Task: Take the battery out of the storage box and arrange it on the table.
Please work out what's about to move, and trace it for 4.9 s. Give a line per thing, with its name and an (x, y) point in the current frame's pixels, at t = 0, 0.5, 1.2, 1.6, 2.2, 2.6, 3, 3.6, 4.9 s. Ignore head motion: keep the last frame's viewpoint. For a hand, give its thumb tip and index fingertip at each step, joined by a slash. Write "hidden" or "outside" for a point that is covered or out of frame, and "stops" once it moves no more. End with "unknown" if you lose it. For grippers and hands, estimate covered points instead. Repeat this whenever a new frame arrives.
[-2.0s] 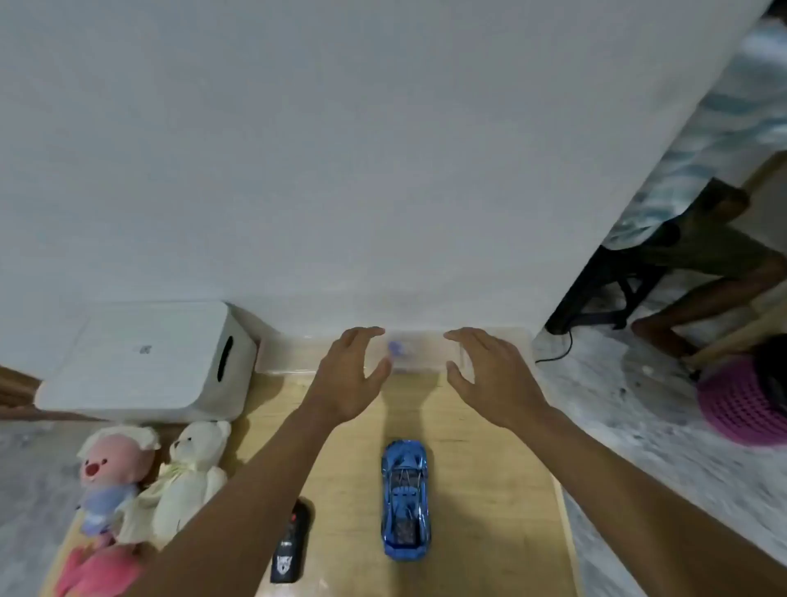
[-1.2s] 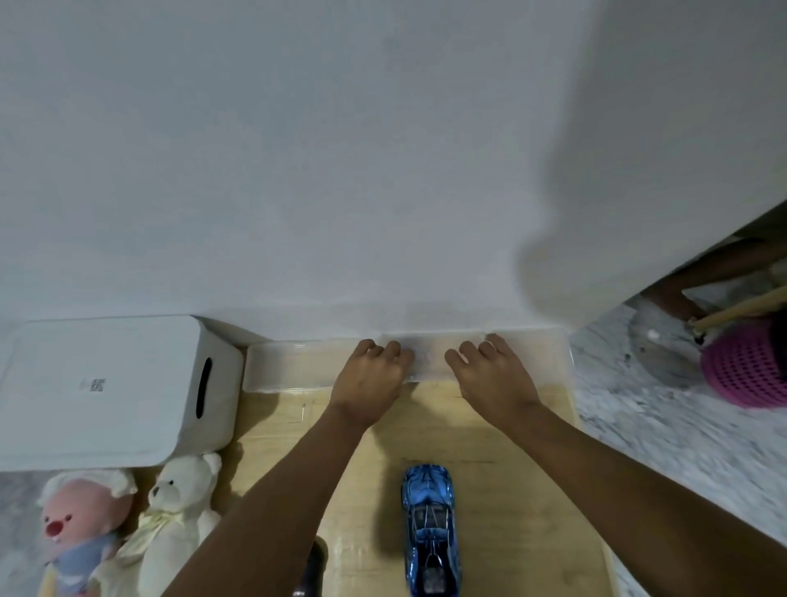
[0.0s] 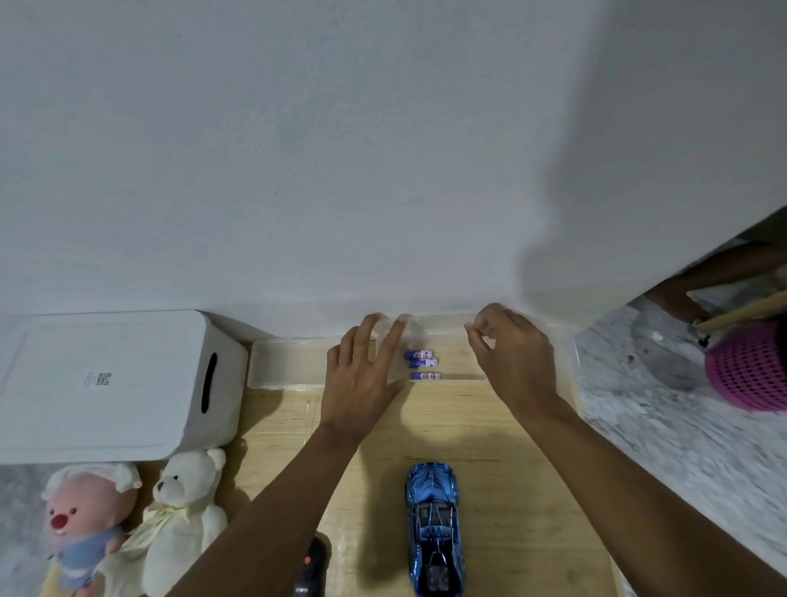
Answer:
blue and white AA battery: (425, 375) (425, 375) (425, 375) (425, 375) (425, 375) (425, 375) (414, 376) (425, 410) (420, 392)
right hand: (477, 328)/(482, 332) (431, 359)/(420, 349) (427, 360)/(420, 356) (442, 368)/(436, 362) (428, 362)/(422, 347) (421, 366)/(423, 354) (431, 366)/(429, 363) (427, 405)/(430, 396) (446, 415)/(425, 397)

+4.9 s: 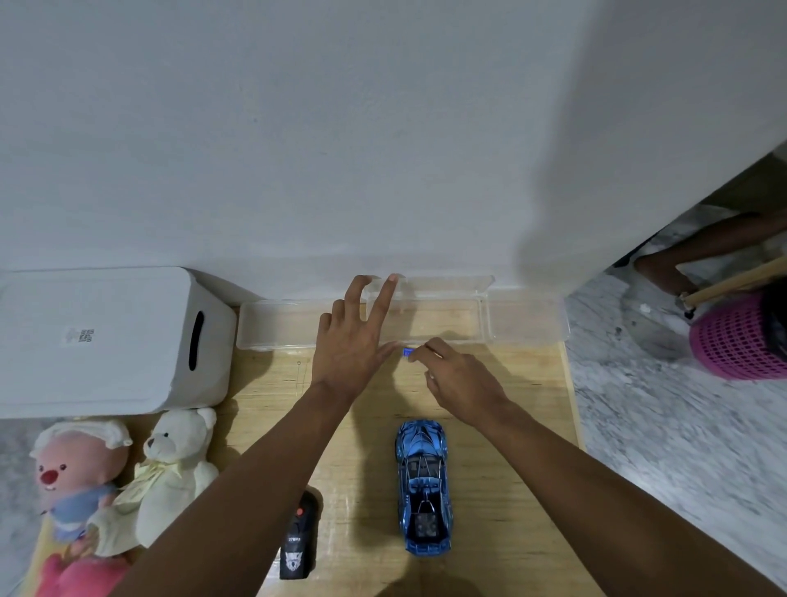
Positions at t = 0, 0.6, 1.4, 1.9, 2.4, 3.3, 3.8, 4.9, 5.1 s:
blue and white AA battery: hidden (452, 378) (462, 396) (462, 396) (434, 361) (441, 362) stops
blue and white AA battery: hidden (513, 479) (550, 544) (478, 425) (453, 391) stops
clear plastic box with hinged lid: (427, 305) (428, 308) (432, 306) (431, 305) (436, 309) (427, 322) stops
left hand: (402, 343)/(384, 275) (402, 341)/(385, 277) (395, 348)/(386, 280) (389, 347)/(385, 279) (394, 346)/(385, 280) (391, 379)/(385, 330) (338, 390)/(328, 344) (258, 348)/(271, 325) (286, 342)/(275, 323)
right hand: (435, 375)/(415, 357) (462, 388)/(440, 366) (554, 555)/(551, 535) (480, 432)/(477, 422) (452, 363)/(440, 348) (465, 361)/(458, 343) (470, 407)/(458, 379) (352, 364)/(340, 349) (347, 356)/(339, 342)

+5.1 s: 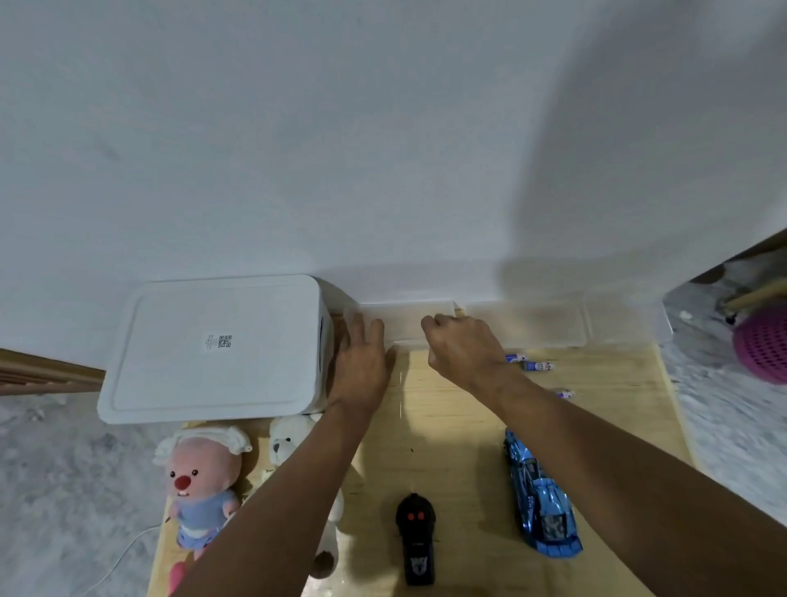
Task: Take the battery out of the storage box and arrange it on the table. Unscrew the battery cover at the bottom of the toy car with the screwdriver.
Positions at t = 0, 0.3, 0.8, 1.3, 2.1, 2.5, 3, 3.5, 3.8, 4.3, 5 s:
blue toy car: (542, 495) (542, 495) (542, 495) (542, 495) (542, 495) (542, 495) (542, 495) (542, 495) (545, 489) (569, 486) (620, 486)
small black screwdriver: hidden hidden (416, 344) (416, 344) (418, 337) (460, 311) hidden hidden hidden (643, 490) (689, 506)
clear plastic box with hinged lid: (403, 324) (403, 323) (409, 321) (405, 318) (403, 317) (406, 320) (403, 329) (399, 340) stops
left hand: (389, 348)/(376, 330) (390, 345)/(372, 318) (407, 342)/(381, 289) (397, 342)/(381, 291) (395, 344)/(381, 291) (395, 343)/(382, 295) (394, 385)/(383, 333) (481, 440)/(476, 391) (550, 504)/(536, 451) (570, 489)/(558, 456) (616, 499)/(576, 425)
right hand: (454, 360)/(447, 346) (441, 327)/(437, 314) (440, 312)/(443, 302) (433, 330)/(431, 312) (423, 335)/(421, 331) (453, 311)/(438, 309) (447, 338)/(445, 313) (554, 458)/(543, 422) (575, 506)/(565, 463) (600, 488)/(597, 458) (638, 500)/(636, 449)

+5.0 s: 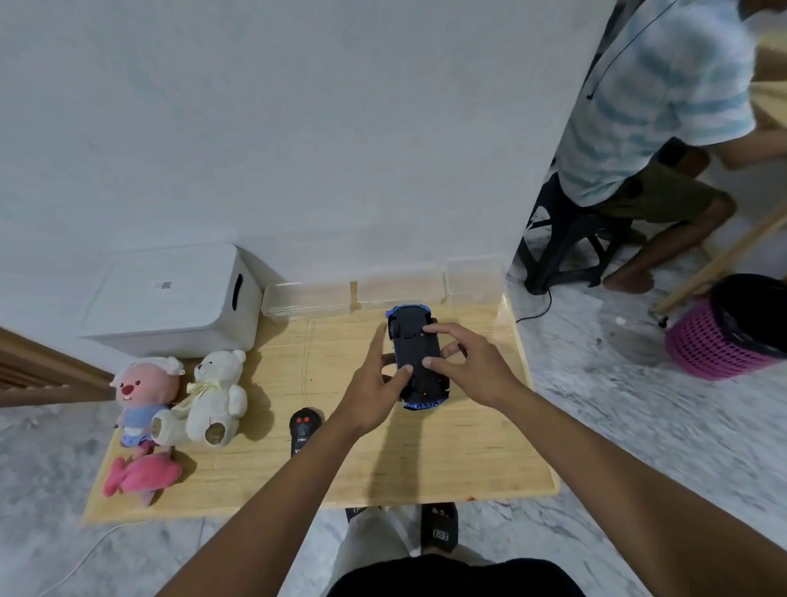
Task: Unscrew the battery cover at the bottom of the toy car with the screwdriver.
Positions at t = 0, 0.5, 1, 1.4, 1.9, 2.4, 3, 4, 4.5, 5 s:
blue toy car: (417, 357) (409, 373) (393, 397) (379, 413) (380, 421) (383, 412) (381, 409) (376, 396) stops
black battery cover: (417, 356) (409, 373) (390, 397) (376, 415) (377, 422) (379, 413) (378, 409) (373, 394) stops
small black screwdriver: (454, 362) (462, 355) (413, 346) (401, 364) (392, 377) (392, 361) (392, 365) (383, 341) (432, 395) hidden
left hand: (411, 363)/(390, 320) (415, 395)/(397, 351) (402, 412)/(381, 375) (390, 431)/(368, 390) (393, 437)/(370, 396) (396, 428)/(372, 387) (393, 424)/(368, 384) (388, 412)/(363, 373) (378, 413)/(358, 375) (377, 422)/(362, 381)
right hand: (423, 361)/(423, 329) (442, 345)/(440, 351) (409, 352)/(404, 347) (396, 368)/(399, 364) (390, 378)/(387, 371) (390, 359)/(381, 340) (389, 362)/(383, 353) (382, 347)/(374, 330) (429, 390)/(426, 380) (413, 382)/(411, 367)

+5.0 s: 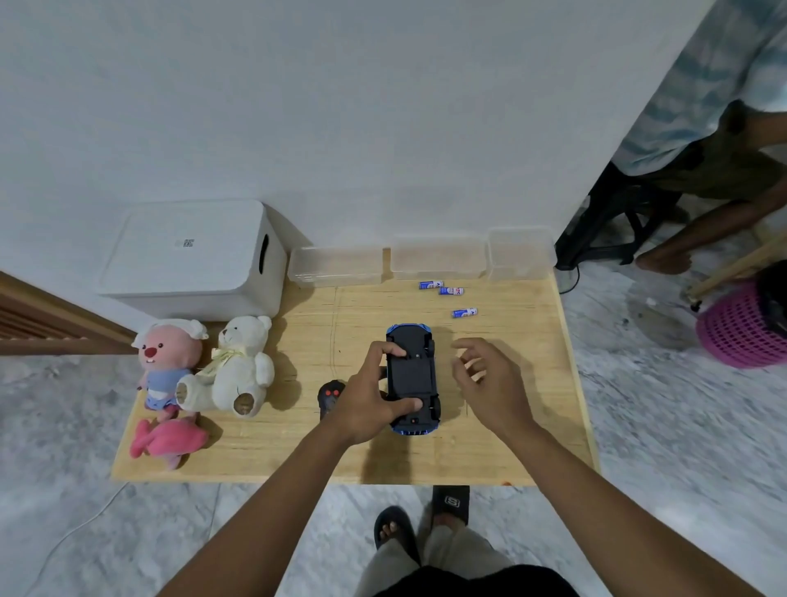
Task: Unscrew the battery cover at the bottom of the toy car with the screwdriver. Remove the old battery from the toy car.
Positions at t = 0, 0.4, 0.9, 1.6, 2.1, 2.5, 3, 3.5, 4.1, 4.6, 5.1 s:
blue toy car: (412, 378) (417, 375) (420, 374) (420, 374) (428, 366) (427, 351) (429, 347) (427, 347) (419, 349) (418, 348) (421, 342)
black battery cover: (412, 377) (417, 373) (417, 370) (498, 384) (503, 384) stops
blue and white AA battery: hidden hidden hidden (420, 362) (428, 355) (433, 344) (433, 338) hidden hidden hidden hidden
blue and white AA battery: hidden hidden hidden (421, 371) (426, 366) (434, 354) (431, 350) (425, 351) (423, 352) (419, 348) hidden
blue and white AA battery: hidden hidden hidden (422, 382) (426, 377) (429, 367) (434, 360) (428, 361) (425, 359) (424, 358) (423, 352)
left hand: (416, 402)/(401, 359) (423, 401)/(408, 353) (425, 408)/(412, 337) (424, 405)/(412, 338) (437, 400)/(418, 333) (446, 391)/(420, 322) (445, 385)/(420, 316) (435, 383)/(415, 315) (434, 389)/(412, 317) (425, 381)/(407, 313) (428, 377)/(406, 306)
right hand: (455, 362)/(453, 346) (425, 386)/(427, 356) (424, 390)/(423, 349) (504, 406)/(507, 371) (426, 360)/(443, 355) (425, 344)/(443, 340) (438, 334)/(450, 329) (441, 338)/(449, 348) (413, 354)/(434, 346) (408, 351)/(407, 342) (451, 329)/(440, 340)

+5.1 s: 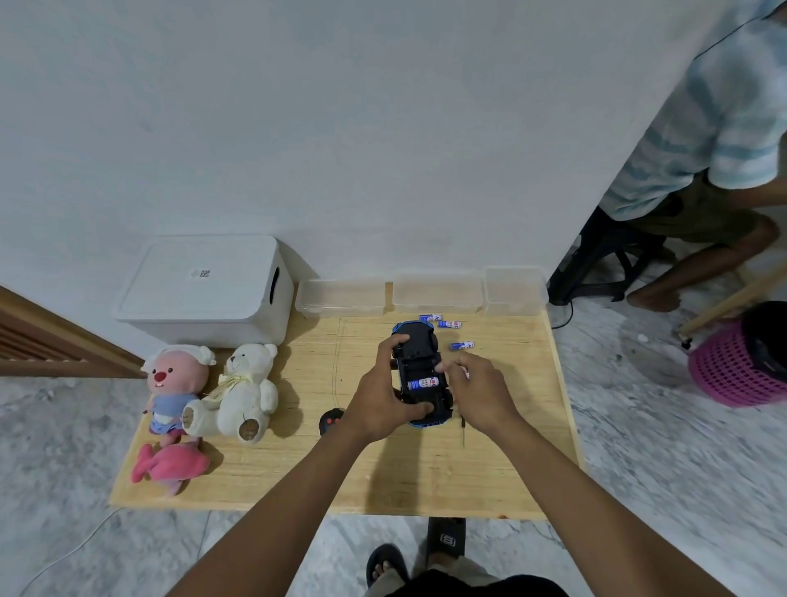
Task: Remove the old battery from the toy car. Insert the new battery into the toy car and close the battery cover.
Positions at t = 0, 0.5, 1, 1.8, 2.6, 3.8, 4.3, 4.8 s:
blue toy car: (421, 373) (414, 364) (412, 364) (415, 389) (398, 391) stops
blue and white AA battery: hidden hidden hidden (456, 404) (526, 369) (550, 308) (546, 307) (555, 302)
blue and white AA battery: hidden hidden hidden (456, 404) (526, 369) (550, 308) (546, 307) (555, 302)
blue and white AA battery: (423, 383) (424, 376) (420, 371) (456, 404) (526, 369) (550, 308) (546, 307) (555, 302)
left hand: (427, 407)/(407, 338) (430, 408)/(406, 337) (429, 404)/(401, 334) (416, 424)/(410, 356) (432, 366)/(420, 316) (508, 303)/(501, 271) (503, 308)/(499, 273) (509, 300)/(501, 273)
right hand: (450, 362)/(439, 372) (413, 377)/(436, 374) (423, 365)/(432, 360) (429, 409)/(427, 365) (497, 369)/(503, 356) (526, 303)/(546, 268) stops

